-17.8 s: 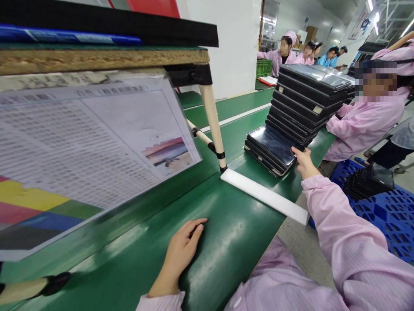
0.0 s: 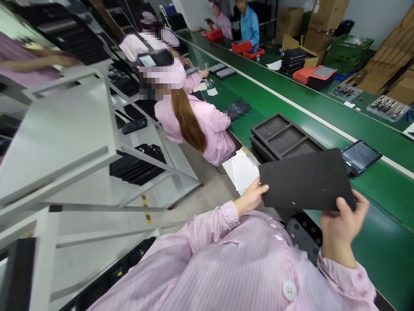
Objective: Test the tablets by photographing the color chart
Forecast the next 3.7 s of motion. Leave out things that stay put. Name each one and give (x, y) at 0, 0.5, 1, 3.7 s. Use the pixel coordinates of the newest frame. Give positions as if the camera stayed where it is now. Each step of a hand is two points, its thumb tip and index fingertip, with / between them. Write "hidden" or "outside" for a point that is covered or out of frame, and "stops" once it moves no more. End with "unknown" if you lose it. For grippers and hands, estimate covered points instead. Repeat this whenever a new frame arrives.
black foam sheet: (306, 181) (316, 149) (302, 156) (296, 160)
black foam compartment tray: (288, 141) (288, 141) (292, 148) (297, 161)
left hand: (269, 187)/(273, 177) (248, 159)/(250, 160) (259, 129)/(259, 131) (369, 248)/(362, 240)
right hand: (322, 198)/(327, 191) (333, 178)/(344, 174) (334, 192)/(336, 193) outside

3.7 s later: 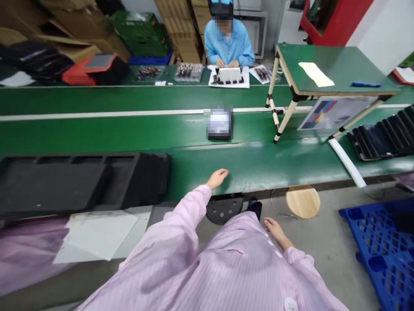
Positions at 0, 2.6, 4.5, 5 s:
white foam strip: (347, 162) (347, 162) (343, 159) (320, 153)
black tablet with screen film: (220, 123) (318, 156) (287, 162) (291, 159)
left hand: (230, 171)/(229, 169) (303, 162)/(299, 158) (283, 184)/(275, 165) (290, 181)/(292, 173)
right hand: (262, 216)/(263, 215) (330, 154)/(322, 151) (342, 165)/(344, 157) (325, 155)/(320, 152)

